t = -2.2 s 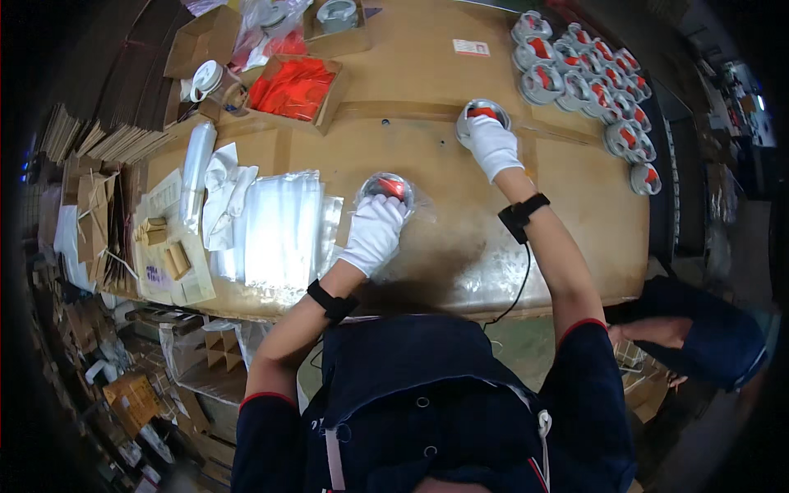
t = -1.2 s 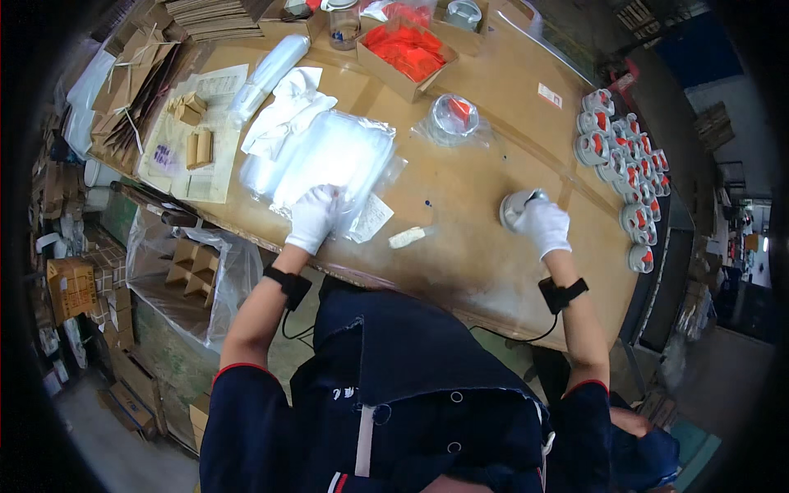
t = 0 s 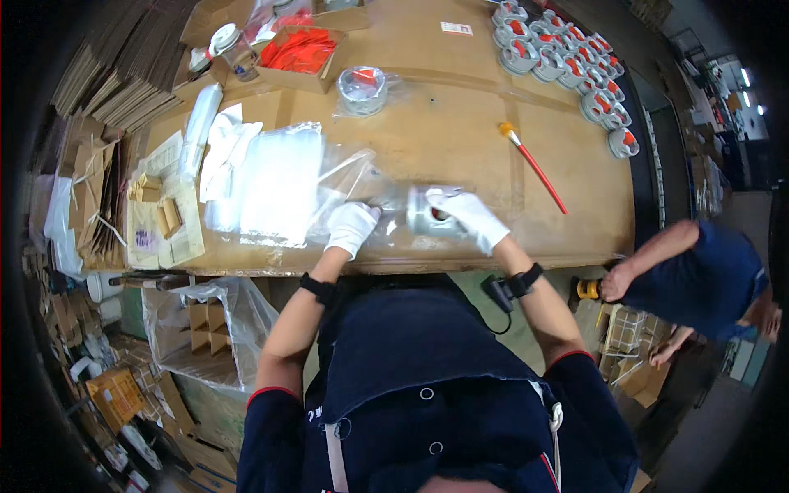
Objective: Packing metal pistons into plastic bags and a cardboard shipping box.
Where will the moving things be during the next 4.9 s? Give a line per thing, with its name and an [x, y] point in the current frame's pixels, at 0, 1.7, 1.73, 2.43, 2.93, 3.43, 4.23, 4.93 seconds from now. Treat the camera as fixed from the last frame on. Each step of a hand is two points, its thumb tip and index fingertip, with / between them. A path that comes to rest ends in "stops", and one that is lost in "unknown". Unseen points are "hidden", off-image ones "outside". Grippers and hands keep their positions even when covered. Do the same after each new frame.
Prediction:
bagged metal piston with red insert: [362, 90] [362, 90] [362, 90] [345, 83] [368, 160] [375, 163] stops
metal piston with red insert: [433, 211] [384, 186] [384, 186] [394, 213] stops
clear plastic bag: [357, 191] [400, 189] [400, 189] [395, 217] stops
left hand: [365, 214]/[361, 216] [411, 212]/[388, 199] [409, 208]/[387, 197] [357, 122]/[366, 99] [384, 195]/[384, 177] [392, 204]/[389, 186] [393, 199]/[394, 178] [394, 201]/[395, 179]
right hand: [429, 201]/[426, 209] [447, 185]/[441, 190] [450, 187]/[444, 192] [481, 228]/[480, 229] [472, 231]/[466, 228] [476, 245]/[473, 245] [718, 399]/[723, 369] [718, 400]/[723, 374]

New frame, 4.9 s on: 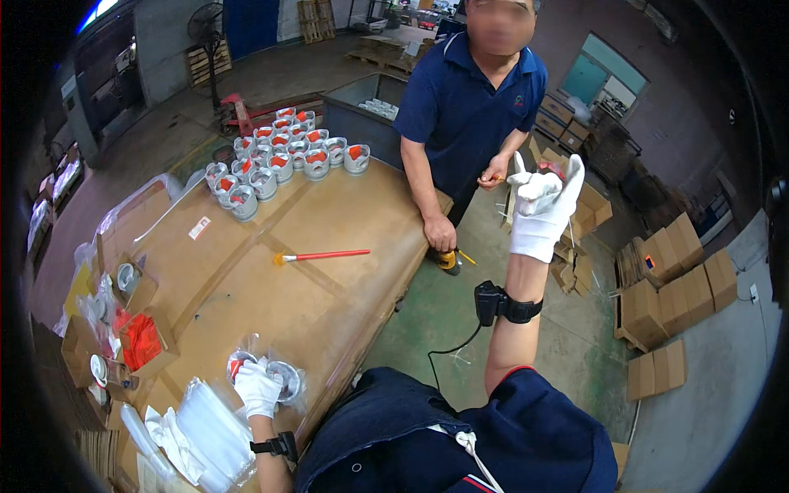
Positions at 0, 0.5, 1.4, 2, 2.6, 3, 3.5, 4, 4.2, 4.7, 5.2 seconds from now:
right hand: [579, 169]/[557, 157] [558, 177]/[547, 156] [511, 179]/[479, 184] [495, 181]/[467, 212] [485, 191]/[459, 219] [544, 203]/[545, 184] [553, 218]/[542, 197] [570, 222]/[552, 200] [567, 215]/[536, 205] [550, 210]/[522, 203] [534, 212]/[507, 207]

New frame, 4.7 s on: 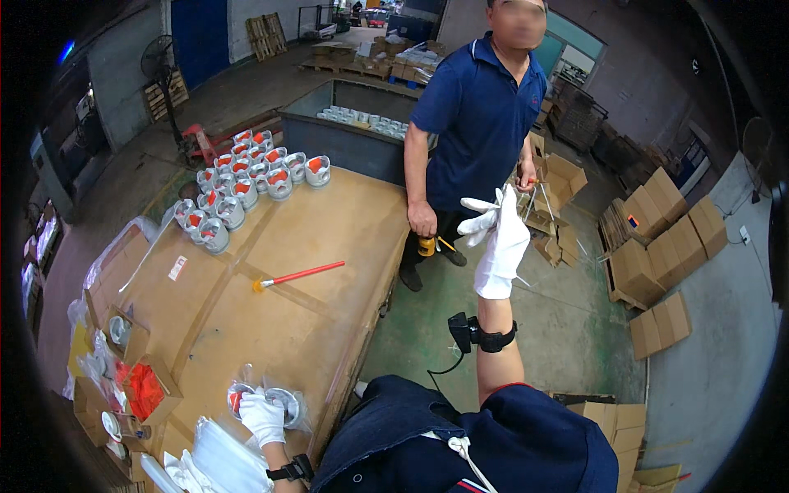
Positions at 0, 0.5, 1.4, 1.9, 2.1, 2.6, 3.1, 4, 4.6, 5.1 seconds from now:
right hand: [511, 194]/[482, 191] [495, 199]/[467, 198] [464, 200]/[436, 216] [436, 209]/[412, 221] [424, 208]/[401, 219] [464, 193]/[442, 209] [552, 195]/[520, 164] [550, 199]/[525, 171] [549, 202]/[527, 173] [546, 208]/[526, 184]

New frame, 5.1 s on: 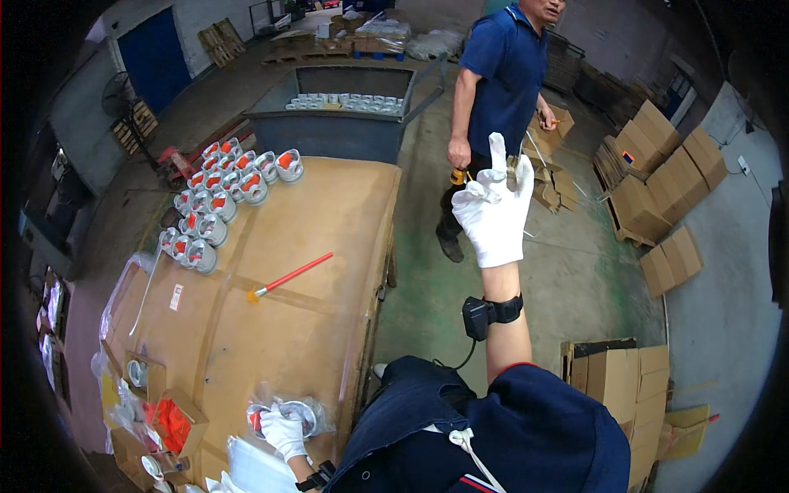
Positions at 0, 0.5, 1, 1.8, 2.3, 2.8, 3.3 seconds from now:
right hand: [529, 162]/[502, 139] [518, 167]/[495, 147] [496, 164]/[479, 151] [470, 170]/[464, 164] [459, 173]/[453, 165] [455, 174]/[451, 168] [452, 177]/[448, 171]

